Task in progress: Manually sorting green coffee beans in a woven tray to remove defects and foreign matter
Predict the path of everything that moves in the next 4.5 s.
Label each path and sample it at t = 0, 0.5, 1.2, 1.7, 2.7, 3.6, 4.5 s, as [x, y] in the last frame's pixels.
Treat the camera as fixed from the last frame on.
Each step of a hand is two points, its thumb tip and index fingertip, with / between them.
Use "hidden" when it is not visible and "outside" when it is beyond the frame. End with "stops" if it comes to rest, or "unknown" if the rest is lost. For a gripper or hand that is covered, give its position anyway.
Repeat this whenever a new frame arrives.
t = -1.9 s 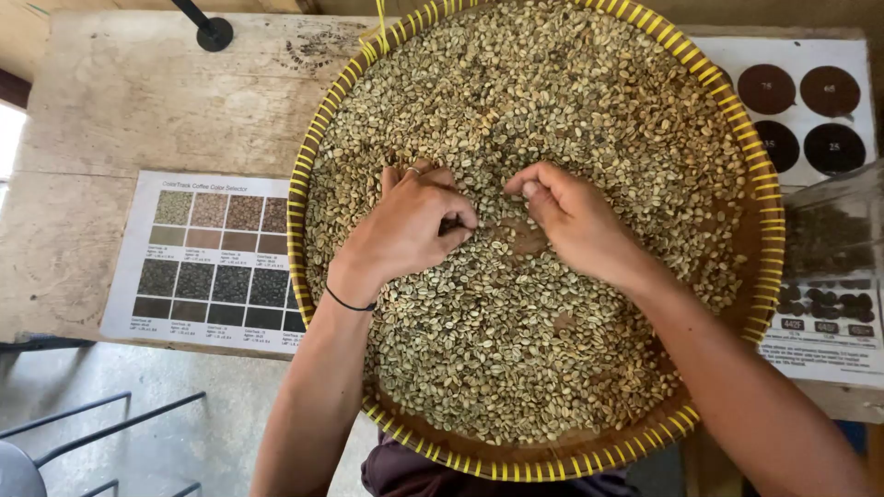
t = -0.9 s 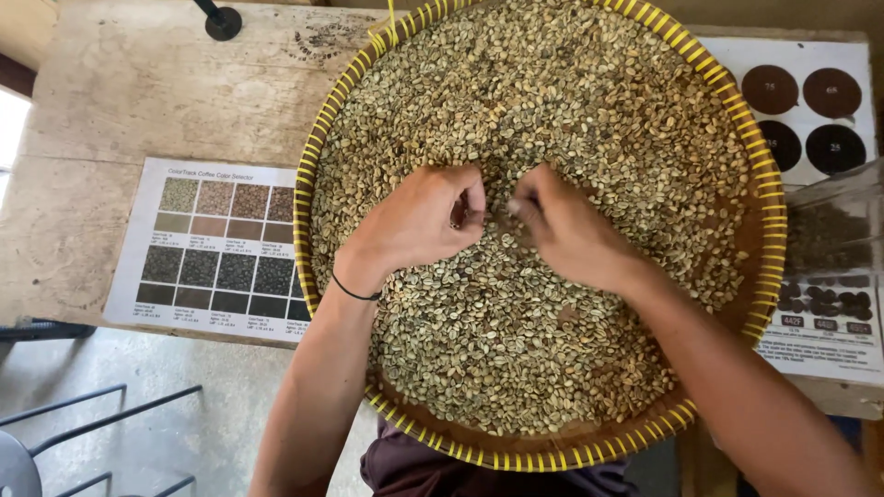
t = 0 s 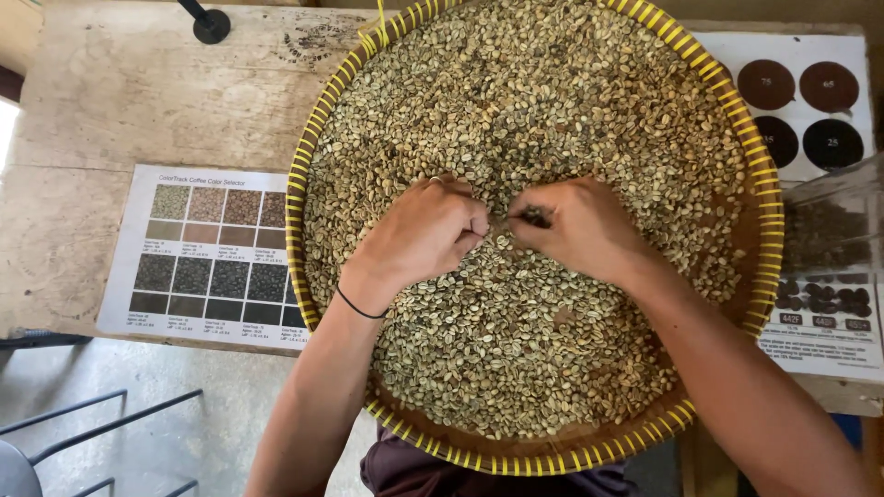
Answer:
small handful of dark defective coffee beans: [535, 217] hidden hidden [507, 278] [501, 285] [488, 279] [542, 215]
left hand: [472, 246]/[474, 246] [471, 244]/[471, 242] [516, 213]/[513, 205] [477, 183]/[464, 170] [475, 186]/[470, 180] [479, 197]/[469, 188] [482, 194]/[474, 170]
right hand: [522, 221]/[520, 223] [527, 232]/[513, 229] [527, 199]/[504, 201] [486, 296]/[471, 294] [483, 297]/[466, 288] [473, 284]/[466, 280] [533, 220]/[527, 214]

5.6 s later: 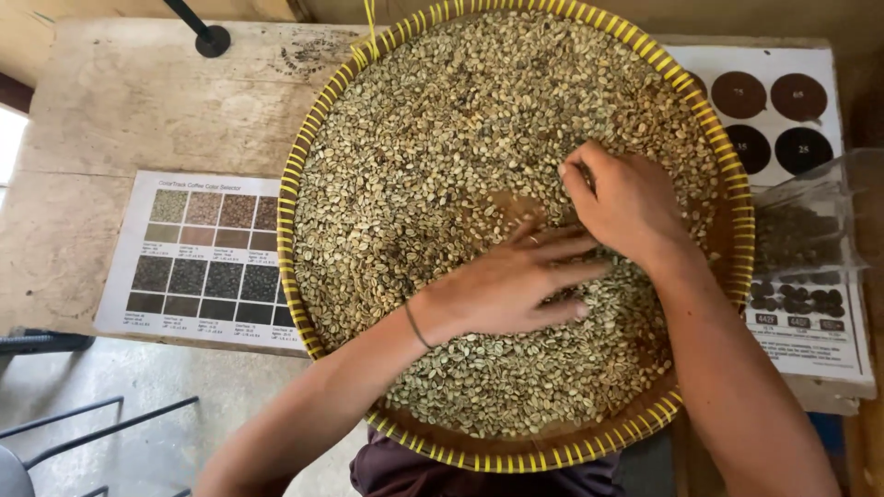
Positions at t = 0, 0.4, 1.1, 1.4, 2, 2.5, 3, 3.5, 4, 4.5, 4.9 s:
small handful of dark defective coffee beans: hidden hidden [538, 199] [537, 200] [538, 202] [517, 236] [519, 240] [520, 244] [522, 248] [517, 251] hidden
left hand: [589, 302]/[611, 256] [447, 203]/[447, 200] [435, 201]/[448, 201] [430, 199]/[448, 196] [438, 200]/[447, 196] [450, 190]/[460, 189] [467, 229]/[472, 228] [471, 251]/[475, 247] [464, 257]/[474, 251] [460, 246]/[476, 235] [457, 238]/[476, 226]
right hand: [565, 163]/[571, 164] [545, 195]/[548, 189] [523, 195]/[520, 199] [519, 200]/[521, 199] [522, 197]/[522, 200] [496, 237]/[488, 234] [503, 244]/[494, 235] [533, 222]/[513, 219] [499, 250]/[499, 242] [511, 256]/[504, 245] [521, 256]/[508, 248]

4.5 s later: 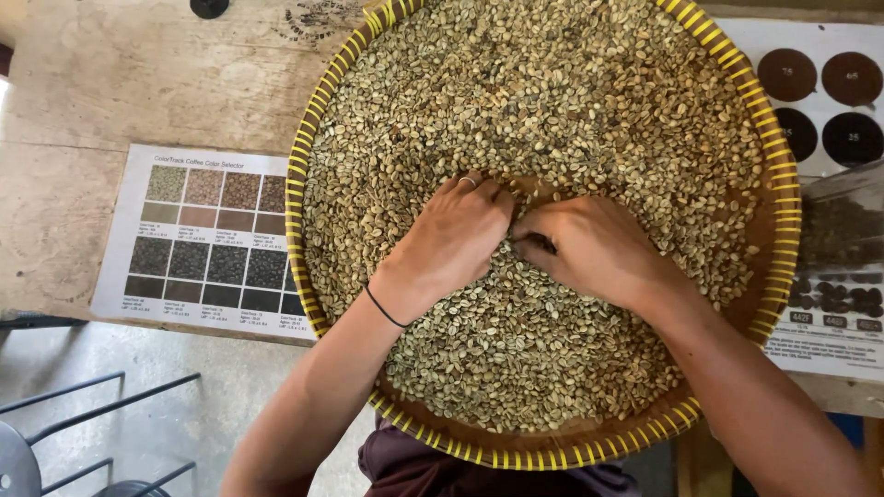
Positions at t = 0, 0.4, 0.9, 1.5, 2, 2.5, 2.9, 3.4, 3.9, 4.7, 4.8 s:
left hand: [480, 236]/[498, 225] [479, 227]/[499, 216] [523, 177]/[530, 174] [577, 239]/[582, 222] [362, 299]/[363, 272] [339, 286]/[344, 266] [430, 230]/[440, 228] [434, 239]/[449, 233] [452, 262]/[459, 257] stops
right hand: [534, 248]/[527, 235] [546, 249]/[532, 239] [579, 165]/[578, 163] [554, 166]/[539, 204] [495, 219]/[507, 256] [612, 163]/[577, 160] [573, 254]/[540, 236] [503, 274]/[504, 265] [511, 263]/[506, 257] stops

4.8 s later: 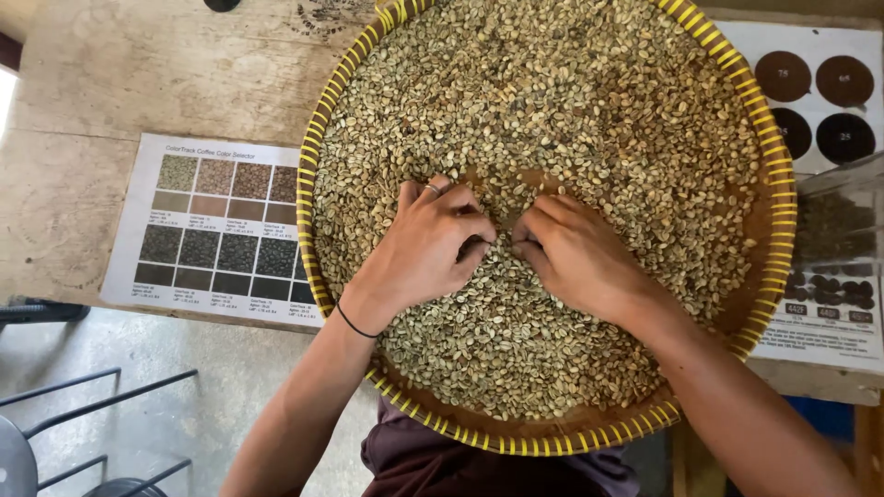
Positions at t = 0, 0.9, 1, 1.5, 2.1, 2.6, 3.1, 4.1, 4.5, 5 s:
small handful of dark defective coffee beans: hidden hidden hidden [566, 230] hidden hidden hidden [571, 220] [604, 258] [603, 254]
left hand: [478, 252]/[487, 244] [484, 234]/[481, 222] [486, 221]/[487, 215] [487, 219]/[500, 215] [470, 195]/[477, 192] [458, 204]/[481, 195] [519, 181]/[542, 199] [511, 175]/[543, 208] [528, 247]/[532, 265] [528, 293]/[534, 283]
right hand: [530, 249]/[521, 243] [521, 246]/[516, 241] [516, 248]/[514, 240] [547, 238]/[542, 238] [542, 251]/[526, 248] [554, 262]/[539, 250] [543, 237]/[537, 234] [540, 225]/[532, 228] [579, 277]/[573, 266] [577, 266]/[576, 264]

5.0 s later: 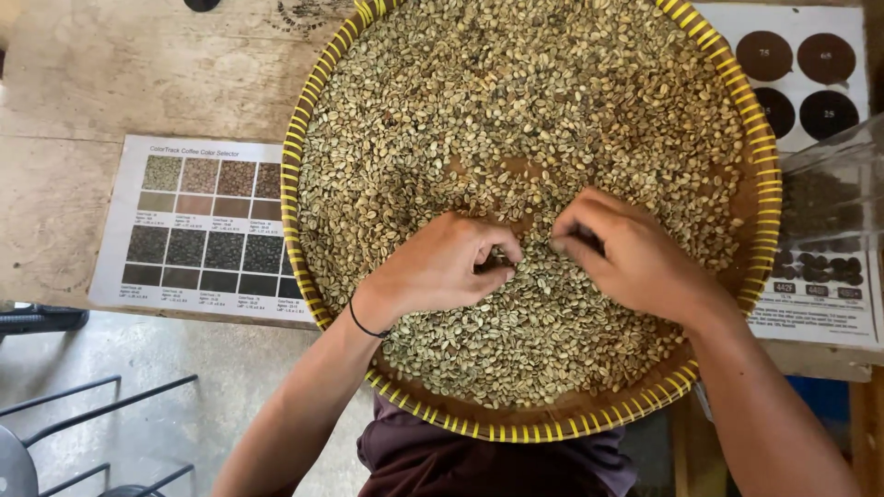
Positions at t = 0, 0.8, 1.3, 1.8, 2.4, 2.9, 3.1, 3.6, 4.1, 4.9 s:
small handful of dark defective coffee beans: [587, 239] [574, 252] [584, 233] [587, 219] [579, 221] [586, 216] [619, 198] [598, 211] [578, 224] [588, 217]
left hand: [513, 280]/[519, 270] [495, 220]/[505, 233] [471, 185]/[485, 197] [453, 184]/[483, 178] [476, 194]/[501, 194] [530, 218]/[539, 217] [532, 223]/[544, 215] [538, 226]/[545, 221] [514, 230]/[527, 224] [534, 225]/[545, 215]
right hand: [562, 252]/[560, 250] [550, 266]/[539, 260] [565, 246]/[545, 248] [571, 230]/[557, 225] [557, 232]/[554, 214] [568, 231]/[564, 225] [591, 209]/[582, 208] [607, 208]/[586, 215] [557, 225]/[556, 215] [604, 193]/[581, 196]

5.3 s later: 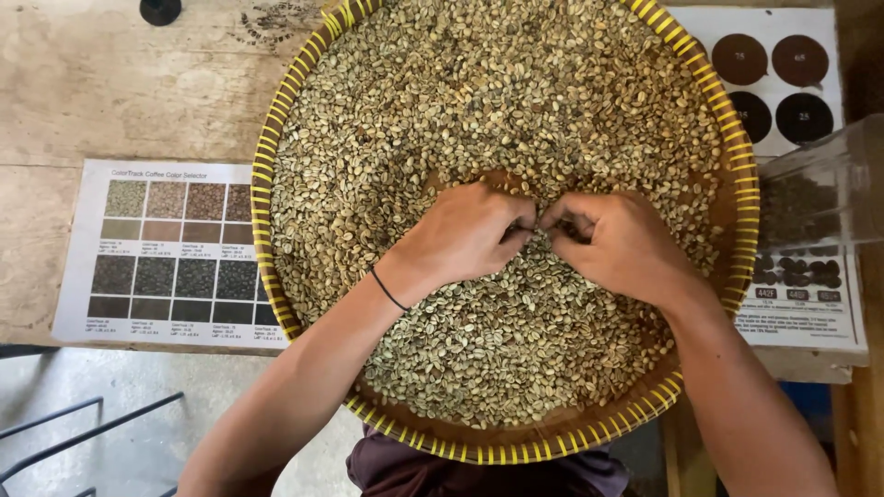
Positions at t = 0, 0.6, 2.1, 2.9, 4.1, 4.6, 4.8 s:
small handful of dark defective coffee beans: [570, 228] [566, 217] hidden [560, 201] hidden [576, 208] [577, 228]
left hand: [521, 239]/[527, 226] [490, 252]/[498, 246] [476, 186]/[500, 190] [494, 219]/[499, 213] [512, 225]/[520, 216] [504, 225]/[507, 214] [506, 233]/[512, 216]
right hand: [554, 241]/[548, 237] [549, 219]/[535, 209] [571, 196]/[557, 190] [543, 207]/[526, 192] [565, 206]/[547, 198] [551, 220]/[546, 217] [558, 258]/[553, 246]

